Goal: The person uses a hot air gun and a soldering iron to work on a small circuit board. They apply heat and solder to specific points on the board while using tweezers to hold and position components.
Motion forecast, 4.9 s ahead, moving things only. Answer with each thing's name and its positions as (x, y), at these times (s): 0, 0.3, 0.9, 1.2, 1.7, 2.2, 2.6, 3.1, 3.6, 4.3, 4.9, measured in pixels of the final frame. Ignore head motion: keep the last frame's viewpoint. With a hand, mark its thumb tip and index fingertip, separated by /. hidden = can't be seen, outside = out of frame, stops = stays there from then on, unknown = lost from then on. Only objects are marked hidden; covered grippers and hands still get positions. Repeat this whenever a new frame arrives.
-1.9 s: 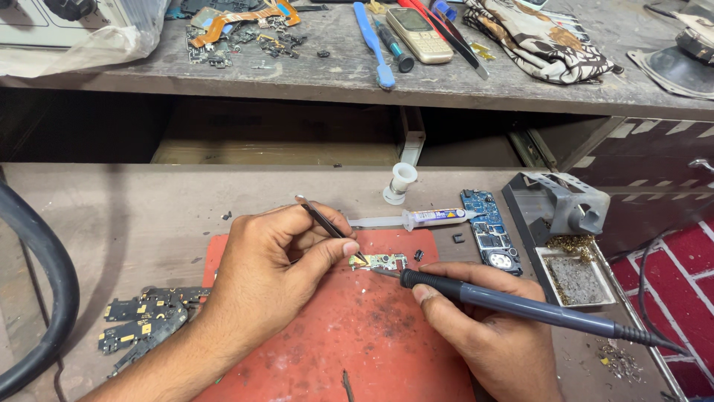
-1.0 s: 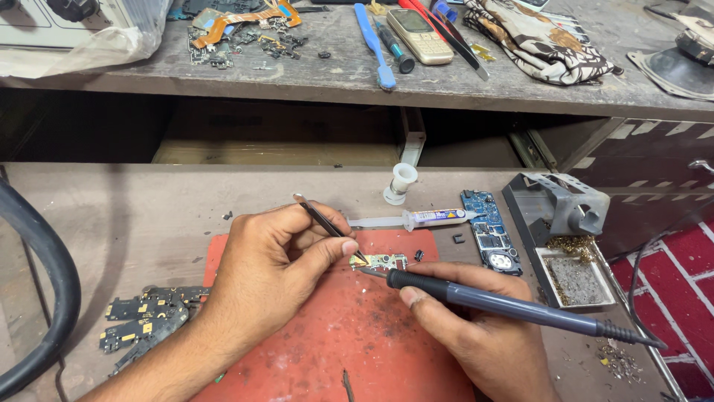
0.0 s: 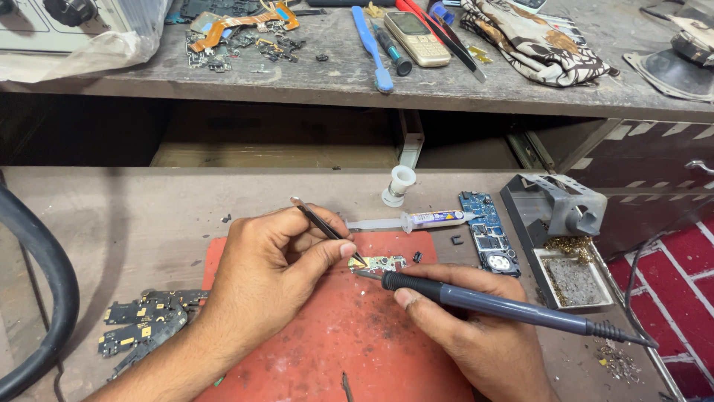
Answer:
blue-grey soldering iron: (500, 305) (500, 304) (502, 307) (504, 309) (502, 310) (536, 306) (535, 306) (531, 303) (531, 304) (537, 303) (544, 302)
right hand: (405, 299)/(402, 270) (408, 297)/(408, 276) (401, 295)/(400, 272) (408, 301)/(408, 274) (407, 301)/(405, 274) (439, 291)/(433, 275) (436, 289)/(434, 278) (436, 288)/(432, 275) (435, 290)/(431, 270) (441, 289)/(436, 278) (447, 287)/(442, 277)

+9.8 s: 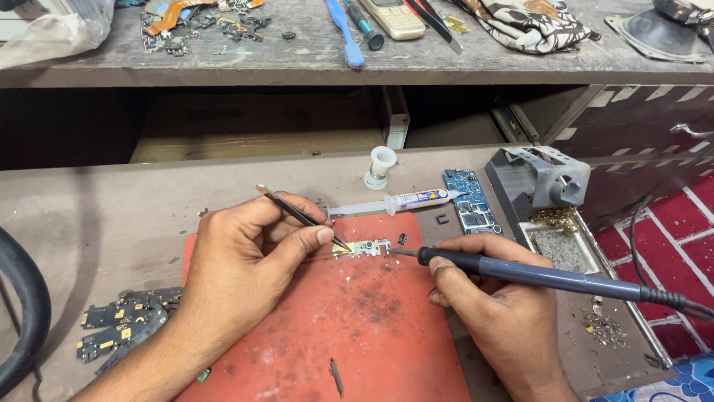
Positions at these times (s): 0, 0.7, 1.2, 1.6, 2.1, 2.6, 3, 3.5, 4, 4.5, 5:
blue-grey soldering iron: (535, 276) (536, 276) (533, 283) (533, 283) (522, 296) (522, 298) (523, 297) (518, 292) stops
right hand: (438, 262)/(435, 254) (437, 263)/(434, 255) (433, 266)/(431, 258) (434, 264)/(432, 256) (428, 269)/(428, 255) (425, 270)/(427, 256) (427, 267)/(429, 253) (422, 268)/(425, 254) stops

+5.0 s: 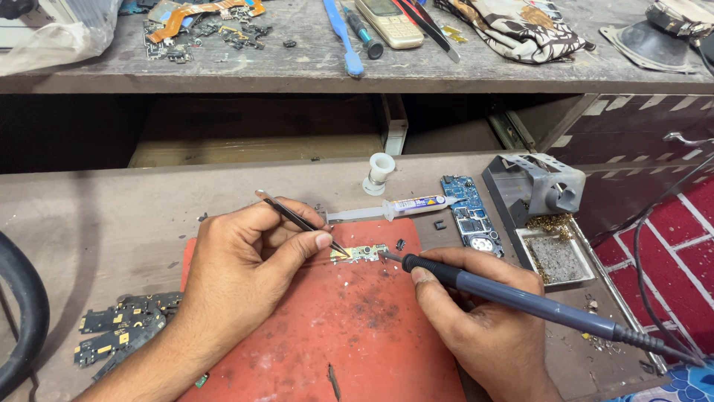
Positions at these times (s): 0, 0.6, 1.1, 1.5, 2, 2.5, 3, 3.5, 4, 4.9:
blue-grey soldering iron: (514, 298) (513, 299) (513, 297) (515, 299) (515, 297) (514, 297) (514, 297) (514, 296) (513, 296) (524, 259)
right hand: (419, 273)/(421, 262) (419, 274)/(422, 260) (420, 275)/(421, 260) (420, 274)/(421, 260) (420, 273)/(422, 261) (421, 273)/(421, 260) (421, 273)/(422, 259) (420, 274)/(421, 259) (419, 272)/(422, 258) (430, 253)/(424, 239)

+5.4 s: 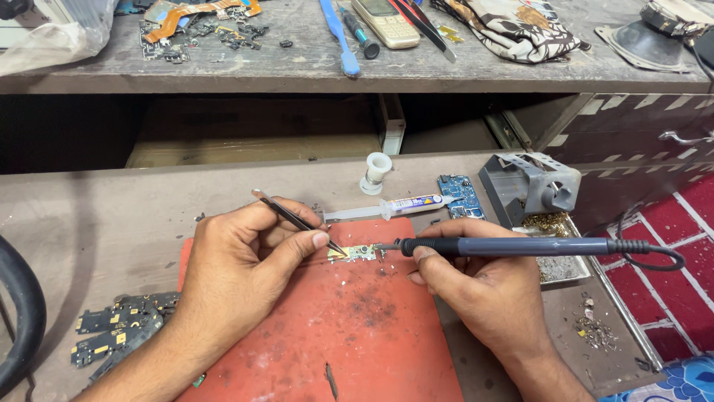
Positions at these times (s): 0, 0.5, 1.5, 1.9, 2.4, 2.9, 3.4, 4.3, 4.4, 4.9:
blue-grey soldering iron: (513, 247) (517, 257) (510, 261) (515, 262) (519, 261) (517, 261) (516, 262) (513, 260) (513, 260) (519, 262)
right hand: (422, 251)/(420, 242) (423, 257)/(423, 250) (420, 259)/(418, 252) (423, 263)/(421, 255) stops

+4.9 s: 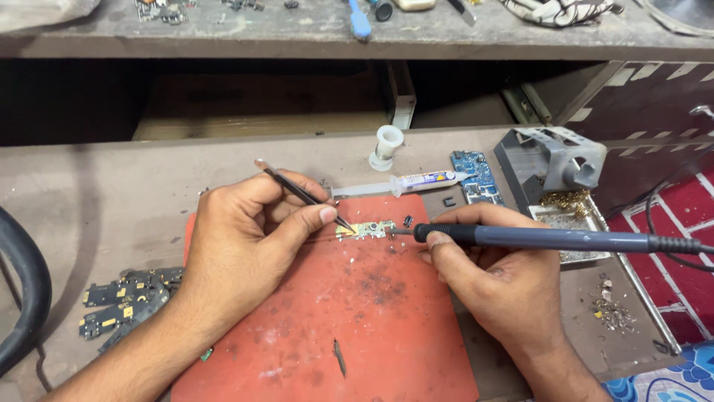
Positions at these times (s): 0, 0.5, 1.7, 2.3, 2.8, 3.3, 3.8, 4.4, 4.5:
blue-grey soldering iron: (535, 239) (535, 239) (531, 242) (529, 241) (527, 242) (529, 241) (529, 242) (525, 246) (523, 246)

